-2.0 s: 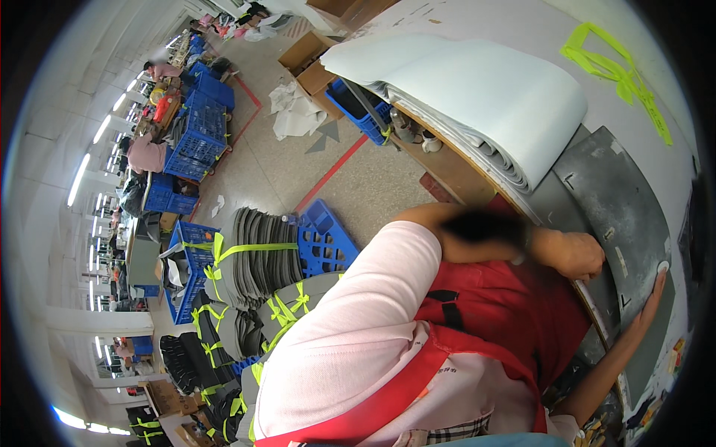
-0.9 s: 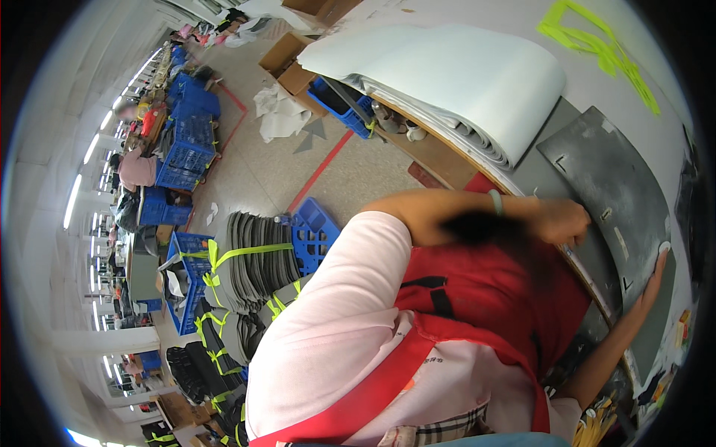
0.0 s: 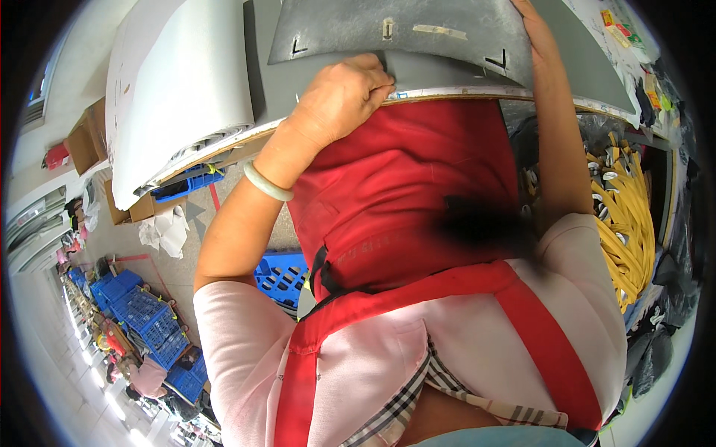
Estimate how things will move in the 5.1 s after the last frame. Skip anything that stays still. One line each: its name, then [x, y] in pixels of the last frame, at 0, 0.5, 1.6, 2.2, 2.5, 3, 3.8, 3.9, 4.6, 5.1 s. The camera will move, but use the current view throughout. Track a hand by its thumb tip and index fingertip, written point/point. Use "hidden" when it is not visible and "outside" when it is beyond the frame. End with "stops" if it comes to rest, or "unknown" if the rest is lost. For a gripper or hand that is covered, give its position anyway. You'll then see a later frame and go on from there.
dark gray slotted template: [397, 22] [399, 23] outside outside outside outside [383, 18] [390, 13] [394, 34] [386, 45]
round white tailor's chalk: hidden hidden [570, 14] [583, 23] [579, 20] outside outside outside [511, 4] [504, 15]
gray fabric sheet with white backing: [291, 87] [285, 85] [312, 60] [189, 80] [207, 76] [188, 86] stops
left hand: [388, 90]/[387, 80] [388, 90]/[389, 80] [511, 2]/outside [108, 159]/[110, 165] [146, 157]/[149, 168] [125, 150]/[102, 162] [313, 89]/[312, 76] [320, 85]/[317, 69] [330, 105]/[320, 90] [326, 107]/[313, 95]
right hand: outside outside [565, 14]/[543, 5] [575, 19]/[553, 12] [555, 5]/outside outside outside outside [514, 3]/[509, 4] [511, 5]/[508, 9]

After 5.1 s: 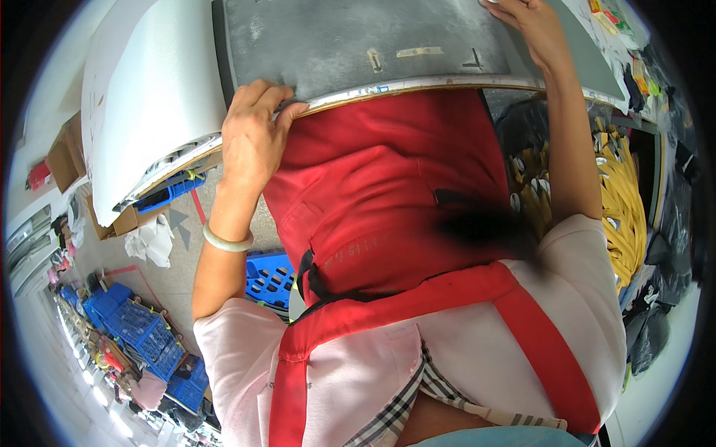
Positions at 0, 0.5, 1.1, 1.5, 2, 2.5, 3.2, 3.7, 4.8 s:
dark gray slotted template: [364, 37] [360, 39] [358, 30] [355, 28] [331, 30] stops
round white tailor's chalk: [488, 2] hidden hidden hidden outside [471, 63] [484, 68] outside outside
left hand: [302, 107]/[287, 95] [299, 107]/[285, 98] [294, 106]/[282, 99] [290, 109]/[277, 101] [394, 21]/[389, 19] [389, 19]/outside [389, 17]/outside [391, 24]/[392, 3] [403, 23]/[397, 1]
right hand: outside outside outside outside/[476, 1] outside [471, 64]/[474, 60] [483, 62]/[487, 57] outside outside

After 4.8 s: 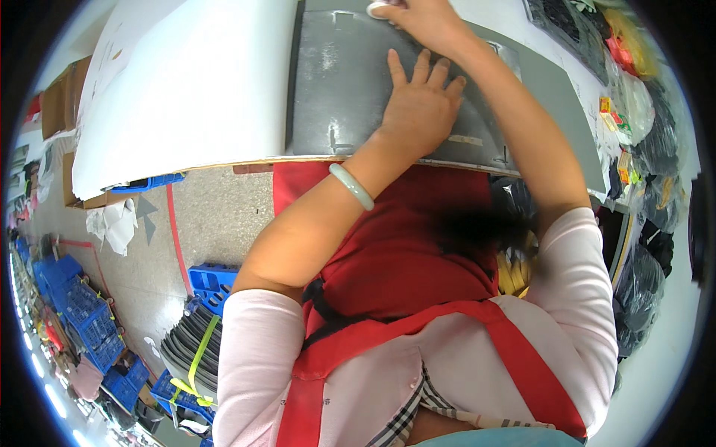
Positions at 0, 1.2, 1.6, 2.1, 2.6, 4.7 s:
dark gray slotted template: [386, 87] [386, 87] [386, 87] [386, 87] [386, 87] [465, 52]
round white tailor's chalk: [378, 10] [353, 75] [346, 141] [338, 132] [520, 69] [576, 94]
gray fabric sheet with white backing: [554, 106] [554, 106] [554, 106] [554, 106] [554, 106] [240, 40]
left hand: [452, 100]/[453, 77] [461, 103]/[455, 78] [460, 104]/[460, 72] [454, 95]/[453, 72] [459, 94]/[457, 75] [102, 48]/[105, 46]
right hand: [378, 10]/[383, 10] [345, 64]/[354, 64] [345, 132]/[348, 127] [347, 131]/[348, 111] [510, 69]/[513, 69] [570, 90]/[545, 72]

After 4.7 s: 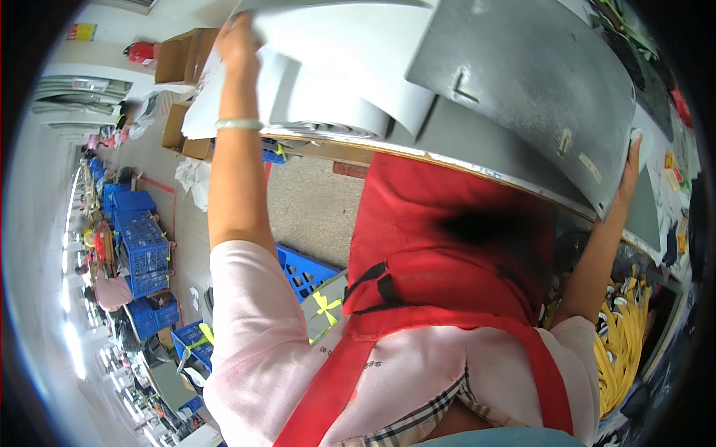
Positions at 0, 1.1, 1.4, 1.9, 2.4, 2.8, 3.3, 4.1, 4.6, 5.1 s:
dark gray slotted template: [531, 84] [494, 122] [496, 127] [490, 128] [491, 123] [491, 120] [498, 124] [488, 120] stops
round white tailor's chalk: [635, 136] [586, 132] [585, 140] [582, 144] [585, 142] [587, 142] [590, 141] [559, 178] [567, 175] [573, 102]
gray fabric sheet with white backing: [358, 50] [331, 70] stops
left hand: [241, 23]/[243, 22] [432, 156]/[435, 140] [427, 156]/[430, 142] [427, 155]/[426, 146] [420, 152]/[420, 144] [421, 151]/[421, 143] [478, 154]/[480, 139] [529, 128]/[532, 112] unknown
right hand: [630, 131]/[609, 114] [586, 133]/[587, 141] [589, 137]/[586, 142] [585, 142]/[583, 145] [587, 139]/[584, 143] [584, 137]/[582, 142] [590, 144]/[593, 139] [560, 181]/[561, 178] [566, 174]/[573, 170] [574, 104]/[577, 108]

